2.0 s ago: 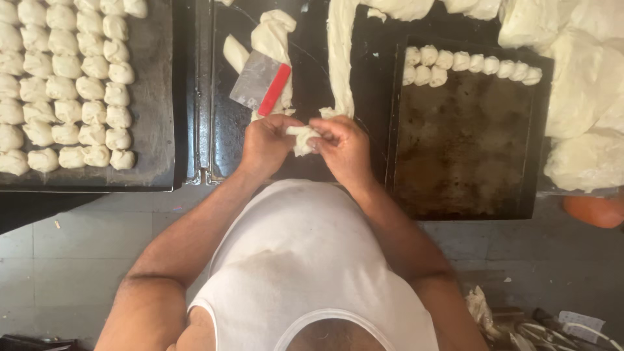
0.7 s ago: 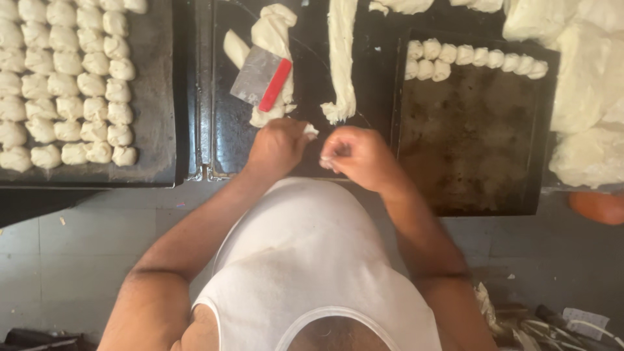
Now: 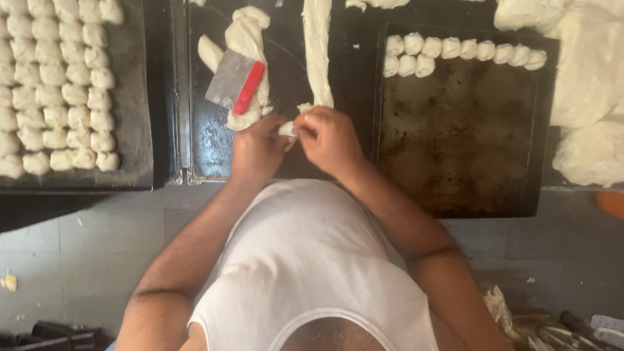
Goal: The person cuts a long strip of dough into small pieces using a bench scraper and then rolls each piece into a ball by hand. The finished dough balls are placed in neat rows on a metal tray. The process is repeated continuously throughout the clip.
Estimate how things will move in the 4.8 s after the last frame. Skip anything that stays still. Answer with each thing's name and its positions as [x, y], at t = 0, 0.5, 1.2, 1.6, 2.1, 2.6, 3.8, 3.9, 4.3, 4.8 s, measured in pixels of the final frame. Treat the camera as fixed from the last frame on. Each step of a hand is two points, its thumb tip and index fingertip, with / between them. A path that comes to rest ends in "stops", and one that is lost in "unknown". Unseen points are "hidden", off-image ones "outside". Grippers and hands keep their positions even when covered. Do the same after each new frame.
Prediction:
small dough ball: [287, 130] [307, 128] [479, 71] [453, 70] stops
small dough ball: hidden hidden hidden hidden [327, 148] [283, 137] [311, 141] [312, 143] [310, 141] [300, 137]
left hand: [286, 139]/[282, 119] [299, 136]/[308, 117] [258, 153]/[260, 146] [256, 134]/[259, 130] [259, 145]/[260, 138] [286, 139]/[286, 134] [309, 151]/[307, 131] [311, 147]/[306, 130] [311, 147]/[308, 127] [296, 140]/[305, 122]
right hand: [297, 130]/[297, 123] [307, 136]/[311, 121] [497, 68]/[496, 65] [369, 112]/[364, 109] [321, 149]/[321, 139] [322, 117]/[329, 106] [317, 134]/[320, 128] [318, 133]/[326, 129] [322, 141]/[321, 132] [303, 160]/[302, 142]

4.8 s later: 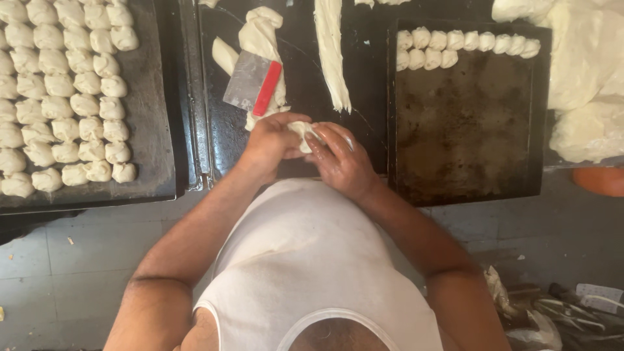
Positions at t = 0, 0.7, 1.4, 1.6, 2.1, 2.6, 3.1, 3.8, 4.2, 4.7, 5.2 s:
long dough strip: [330, 45] [330, 45] [330, 45] [330, 45] [330, 45] [330, 45] [330, 45] [330, 45] [321, 65] [382, 145] [316, 170]
small dough ball: [304, 135] [315, 134] [297, 129] [293, 130] [309, 128] [475, 84] [469, 70] stops
left hand: [301, 137]/[309, 120] [317, 143]/[319, 123] [289, 139]/[290, 101] [295, 134]/[288, 113] [303, 133]/[311, 117] [267, 121]/[269, 113] [260, 136]/[261, 128] [233, 152]/[233, 144] [257, 169]/[253, 163] [337, 164]/[337, 151] [297, 175]/[297, 165]
right hand: [309, 156]/[308, 138] [315, 134]/[322, 131] [302, 121]/[308, 117] [302, 129]/[302, 122] [313, 134]/[317, 121] [484, 90]/[508, 79] [502, 73]/[497, 76] [342, 3]/outside [317, 16]/[310, 8] [405, 166]/[411, 152] [392, 170]/[398, 154]

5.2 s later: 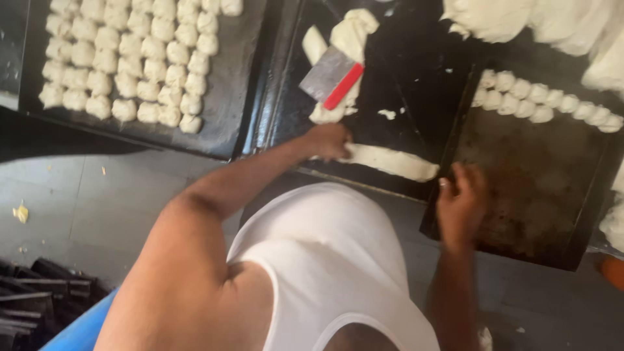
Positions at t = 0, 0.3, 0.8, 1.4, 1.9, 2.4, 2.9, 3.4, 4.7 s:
bench scraper with red handle: [331, 78] [331, 78] [331, 78] [331, 78] [366, 75] [361, 137] [392, 145] [436, 149] [333, 65]
long dough strip: [375, 158] [370, 150] [378, 151] [391, 144] [389, 136] [389, 136] [389, 136] [389, 136] hidden
small dough piece: hidden hidden hidden hidden hidden [336, 121] [336, 121] [336, 121] [315, 139]
left hand: [352, 159]/[352, 151] [332, 151]/[330, 146] [331, 149]/[327, 144] [309, 139]/[307, 130] [256, 126]/[253, 121] [276, 131]/[274, 126] [298, 134]/[295, 129] [294, 137]/[288, 130] [297, 149]/[294, 135]
right hand: [446, 180]/[458, 165] [399, 178]/[396, 156] [381, 178]/[373, 156] [330, 163]/[329, 150] [368, 78]/[385, 61] [370, 134]/[374, 116] [397, 141]/[400, 127] [433, 152]/[439, 139] [413, 67]/[413, 59]

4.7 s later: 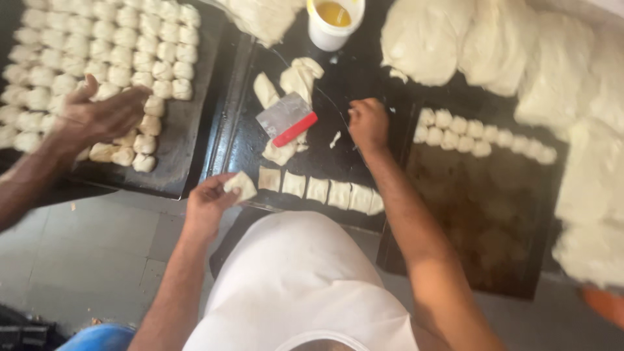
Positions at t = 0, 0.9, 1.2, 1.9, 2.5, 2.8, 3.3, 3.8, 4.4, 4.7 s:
small dough piece: [240, 187] [236, 200] [244, 190] [273, 172] [297, 171] [311, 175] [305, 164] [317, 169] [492, 177] [521, 160]
left hand: [239, 190]/[238, 176] [255, 196]/[254, 181] [267, 189]/[265, 175] [281, 178]/[282, 158] [307, 176]/[307, 161] [301, 180]/[306, 160] [297, 177]/[307, 149] [309, 167]/[317, 155] [287, 172]/[292, 164] [264, 172]/[266, 165]
right hand: [358, 108]/[357, 101] [346, 166]/[355, 159] [342, 173]/[340, 168] [287, 167]/[293, 158] [315, 166]/[311, 156] [306, 172]/[309, 169] [324, 154]/[324, 153] [311, 186]/[311, 173] [475, 176]/[494, 172] [523, 163]/[521, 164]

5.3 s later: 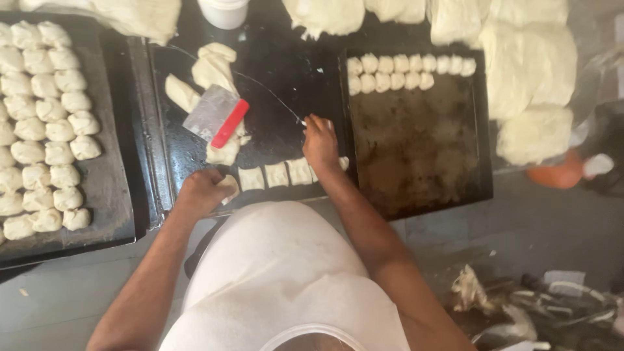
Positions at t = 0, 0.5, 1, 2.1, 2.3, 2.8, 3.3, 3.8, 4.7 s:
small dough piece: [228, 188] [209, 185] [215, 172] [259, 150] [261, 151] [254, 148] [260, 147] [288, 155] [438, 74]
small dough piece: [252, 178] [252, 178] [252, 178] hidden hidden hidden hidden hidden [219, 187]
left hand: [231, 187]/[221, 178] [197, 193]/[189, 174] [213, 172]/[207, 157] [272, 157]/[268, 144] [274, 161]/[263, 128] [256, 150]/[250, 144] [262, 153]/[258, 136] [270, 152]/[284, 145] [243, 181]/[232, 178]
right hand: [307, 128]/[306, 118] [304, 40]/[304, 29] [286, 75]/[279, 70] [271, 148]/[265, 135] [271, 155]/[271, 142] [305, 149]/[293, 148] [270, 155]/[273, 148] [286, 155]/[290, 134] [450, 78]/[452, 76]

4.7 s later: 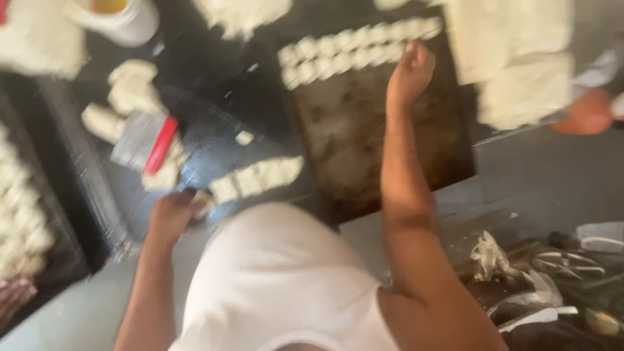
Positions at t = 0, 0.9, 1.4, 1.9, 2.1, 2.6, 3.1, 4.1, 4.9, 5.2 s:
small dough piece: [200, 203] [231, 196] [222, 188] [255, 164] [246, 167] [229, 182] [233, 177] [300, 97] outside outside
left hand: [202, 202]/[193, 200] [229, 211]/[222, 194] [231, 194]/[225, 176] [253, 189]/[244, 177] [246, 180]/[244, 178] [229, 197]/[206, 160] [227, 174]/[236, 160] [188, 222]/[189, 215] [230, 181]/[230, 175] [222, 157]/[222, 153]
right hand: [408, 54]/[411, 51] [229, 192]/[227, 181] [216, 200]/[209, 175] [253, 167]/[252, 159] [266, 165]/[266, 159] [247, 159]/[252, 157] [233, 192]/[222, 190] [309, 101]/[308, 85] [482, 10]/[489, 4] [344, 65]/[341, 60]

